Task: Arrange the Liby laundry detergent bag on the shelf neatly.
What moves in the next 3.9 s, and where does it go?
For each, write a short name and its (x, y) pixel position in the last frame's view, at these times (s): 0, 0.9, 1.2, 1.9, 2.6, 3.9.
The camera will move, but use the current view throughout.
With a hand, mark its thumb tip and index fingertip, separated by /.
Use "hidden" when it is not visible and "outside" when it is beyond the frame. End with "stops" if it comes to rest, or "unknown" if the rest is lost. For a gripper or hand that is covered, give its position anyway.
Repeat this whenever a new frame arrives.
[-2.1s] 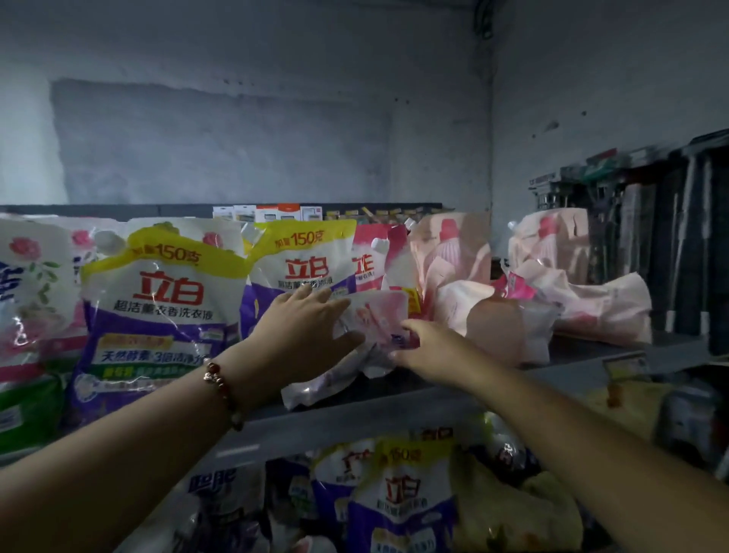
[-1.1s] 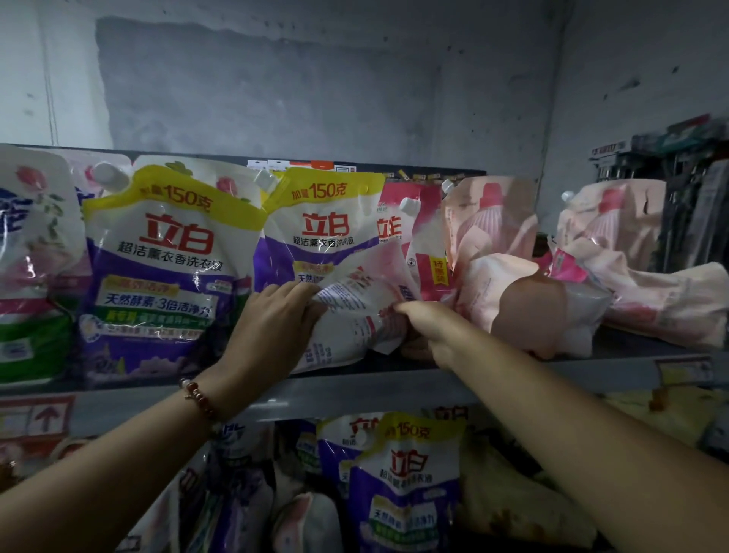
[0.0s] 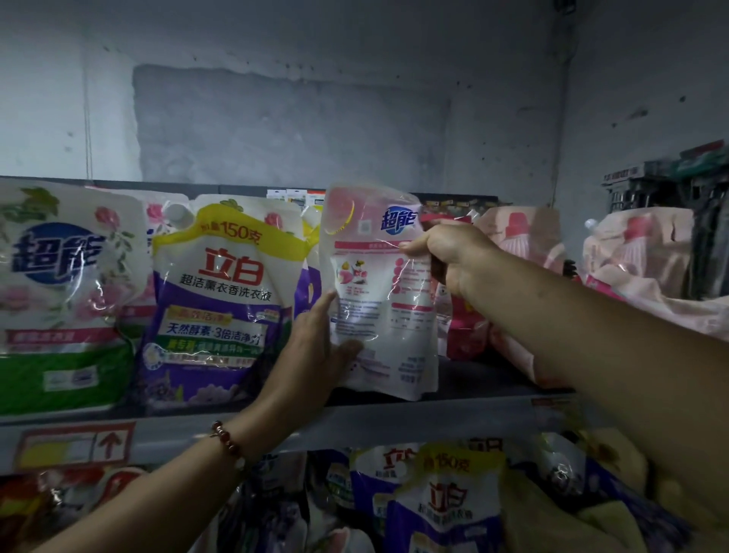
white and pale pink Chaoneng detergent pouch: (379, 294) (367, 297) (368, 290) (357, 296) stops
peach Snowmama detergent pouch: (530, 348) (530, 348) (530, 348) (530, 348) (536, 351) (506, 351)
left hand: (359, 342)/(341, 287) (353, 382)/(340, 305) (365, 371)/(355, 297) (544, 361)/(536, 285) (614, 298)/(574, 284) (554, 300)/(546, 301)
right hand: (399, 256)/(404, 239) (382, 300)/(409, 236) (391, 342)/(413, 274) (580, 381)/(575, 295) (641, 307)/(616, 280) (504, 239)/(501, 259)

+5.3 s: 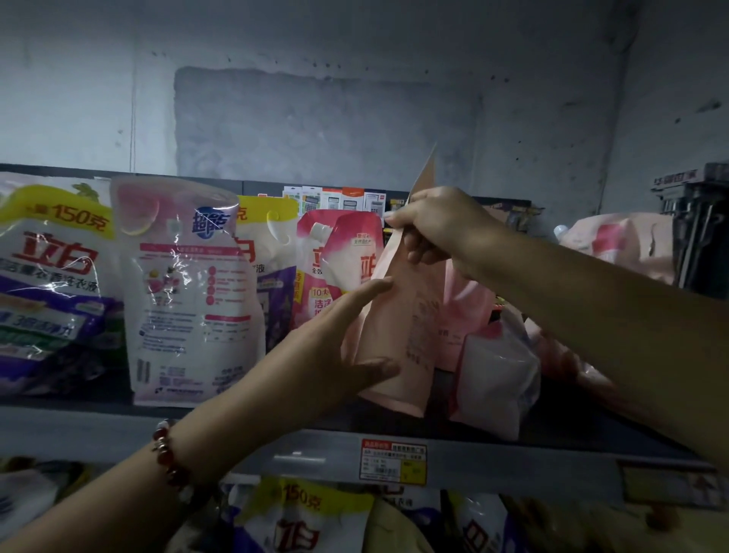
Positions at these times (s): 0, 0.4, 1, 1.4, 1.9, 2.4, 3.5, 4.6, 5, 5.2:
peach Snowmama detergent pouch: (401, 314) (383, 302) (380, 297) (369, 299) (364, 294) stops
peach detergent pouch with pink bottle picture: (592, 376) (592, 376) (592, 376) (592, 376) (592, 376) (592, 376) (691, 379) (724, 318) outside outside
left hand: (404, 374)/(399, 274) (358, 390)/(365, 298) (327, 383)/(335, 308) (315, 398)/(327, 313) (354, 430)/(377, 326) (563, 431)/(557, 331) outside/(684, 330) outside/(650, 321) outside/(673, 307) outside/(660, 303)
right hand: (388, 216)/(397, 227) (329, 265)/(349, 284) (310, 281)/(318, 297) (332, 360)/(320, 314) (407, 430)/(422, 324) (621, 465)/(608, 364) (606, 319)/(598, 322) (704, 250)/outside outside outside

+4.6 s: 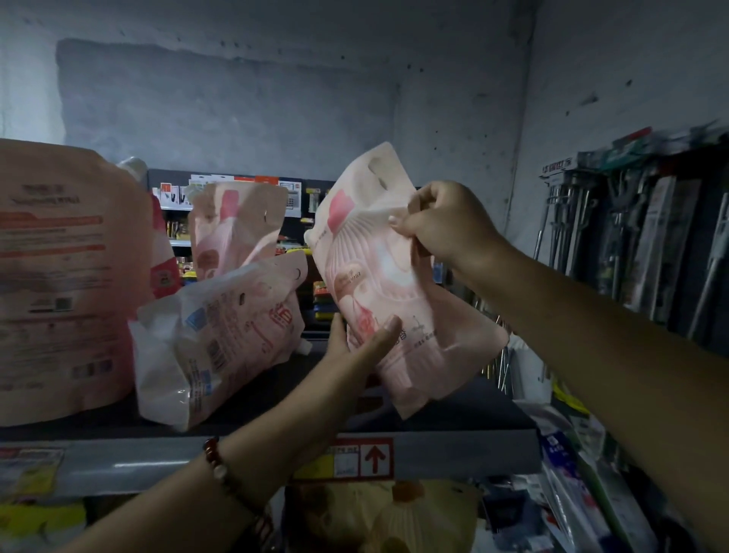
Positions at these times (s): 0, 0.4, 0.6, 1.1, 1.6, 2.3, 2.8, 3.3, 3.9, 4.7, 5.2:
peach detergent pouch with pink bottle picture: (393, 285) (389, 255) (393, 248) (424, 285) (432, 294) (430, 285) stops
bright pink Liby detergent pouch: (219, 340) (219, 340) (219, 340) (219, 340) (219, 340) (219, 340) (235, 327) (244, 348) (229, 355) (191, 299) (147, 248)
left hand: (406, 324)/(362, 293) (428, 334)/(367, 277) (422, 337)/(359, 273) (439, 357)/(407, 290) (436, 383)/(401, 296) (332, 432)/(315, 351) (216, 349)/(159, 263) (215, 398)/(184, 336) (121, 399)/(141, 390) (83, 352)/(130, 333) (89, 360)/(60, 247)
right hand: (388, 217)/(408, 215) (397, 194)/(419, 189) (427, 193)/(454, 186) (472, 241)/(484, 235) (457, 300)/(464, 296) (375, 407)/(405, 329) (241, 407)/(274, 338) (203, 281)/(243, 310) (231, 313)/(274, 288) (181, 251)/(204, 215) (142, 222)/(138, 175)

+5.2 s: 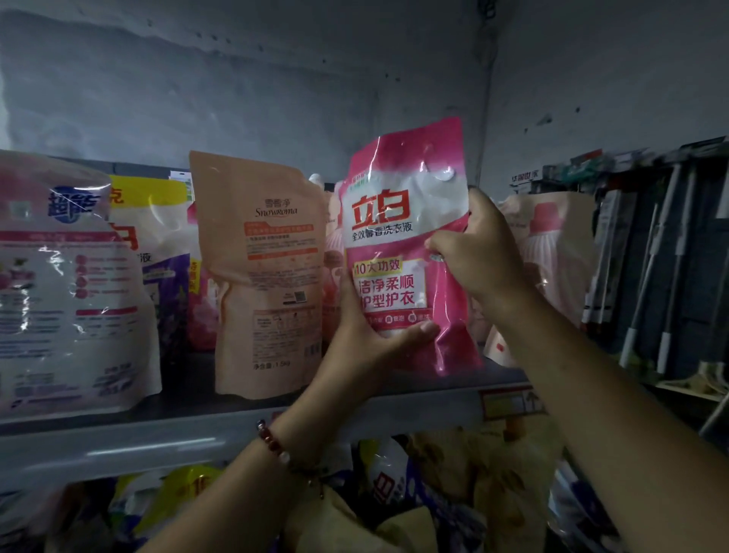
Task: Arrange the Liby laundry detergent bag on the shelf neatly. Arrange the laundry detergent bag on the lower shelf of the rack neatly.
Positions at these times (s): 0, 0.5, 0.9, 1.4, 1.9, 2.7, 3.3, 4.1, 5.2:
bright pink Liby detergent pouch: (408, 251) (387, 284) (389, 281) (398, 361) stops
purple, white and yellow Liby detergent pouch: hidden hidden hidden (425, 500) (425, 500) (425, 500) (409, 481) (435, 487) (453, 465)
left hand: (436, 328)/(370, 251) (401, 360)/(353, 286) (388, 362)/(359, 305) outside/(444, 504) outside outside outside (482, 521)/(476, 533) outside/(444, 529)
right hand: (430, 233)/(434, 200) (408, 287)/(409, 263) (410, 293)/(412, 280) (523, 529)/(500, 451) outside outside (448, 533)/(440, 483) (463, 480)/(478, 499) (490, 538)/(488, 543)

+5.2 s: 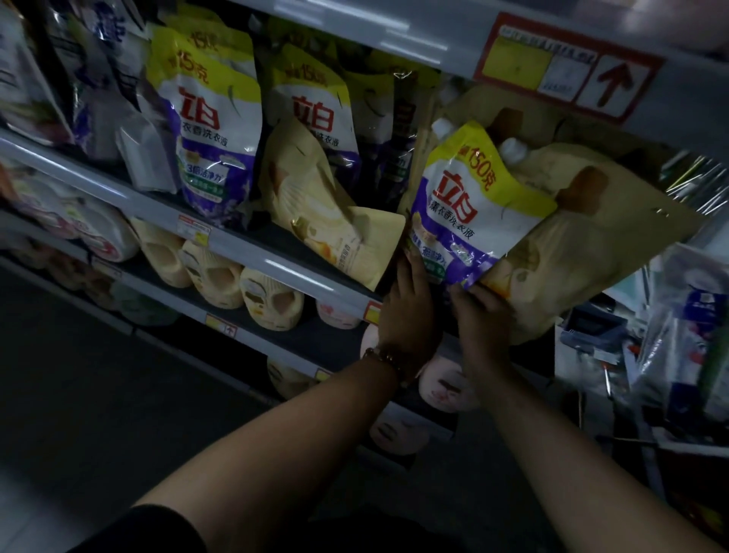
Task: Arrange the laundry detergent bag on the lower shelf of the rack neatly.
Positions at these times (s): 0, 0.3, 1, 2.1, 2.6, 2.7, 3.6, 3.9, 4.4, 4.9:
pale yellow detergent pouch: (321, 211) (321, 211) (321, 211) (324, 208) (337, 199) (340, 194) (387, 174) (382, 172) (365, 191) (365, 191)
left hand: (448, 305)/(411, 251) (440, 343)/(436, 282) (287, 299)/(272, 236) (305, 231)/(301, 238) (310, 230)/(307, 233) (314, 217)/(306, 231) (330, 215)/(324, 173) (332, 226)/(315, 170) (294, 261)/(290, 199) (196, 240)/(182, 181)
right hand: (451, 284)/(445, 285) (444, 321)/(462, 282) (303, 289)/(319, 240) (320, 199)/(344, 194) (329, 190)/(340, 214) (336, 182)/(344, 211) (374, 201)/(371, 207) (370, 198)/(371, 188) (292, 258)/(323, 203) (202, 247)/(228, 193)

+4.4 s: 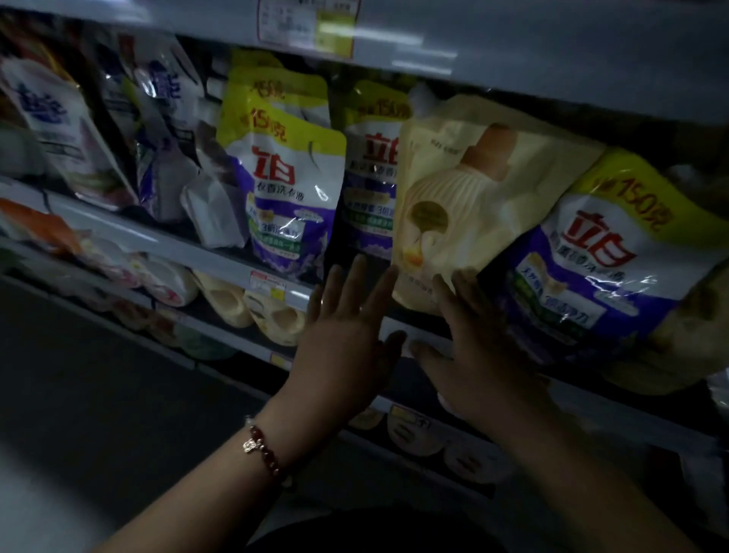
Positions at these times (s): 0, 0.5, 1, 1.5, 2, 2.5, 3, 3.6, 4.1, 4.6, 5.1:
white Chaoneng pouch with blue logo: (213, 200) (213, 200) (213, 200) (213, 200) (210, 206) (200, 203) (179, 165) (153, 131) (185, 136) (171, 136) (171, 136)
left hand: (403, 331)/(393, 260) (294, 317)/(271, 253) (144, 288)/(125, 230) (127, 258)/(120, 206) (192, 234)/(175, 183) (176, 246)/(175, 192) (166, 200)/(184, 211) (172, 169)/(172, 171) (197, 216)/(199, 202) (133, 224)/(135, 183) (103, 205)/(119, 163)
right hand: (409, 334)/(435, 263) (305, 328)/(322, 260) (145, 298)/(163, 233) (112, 232)/(146, 184) (164, 152)/(195, 155) (202, 152)/(215, 155) (159, 117)/(165, 138) (140, 108)/(142, 136) (170, 161)/(188, 178) (129, 229)/(175, 195) (92, 188)/(114, 144)

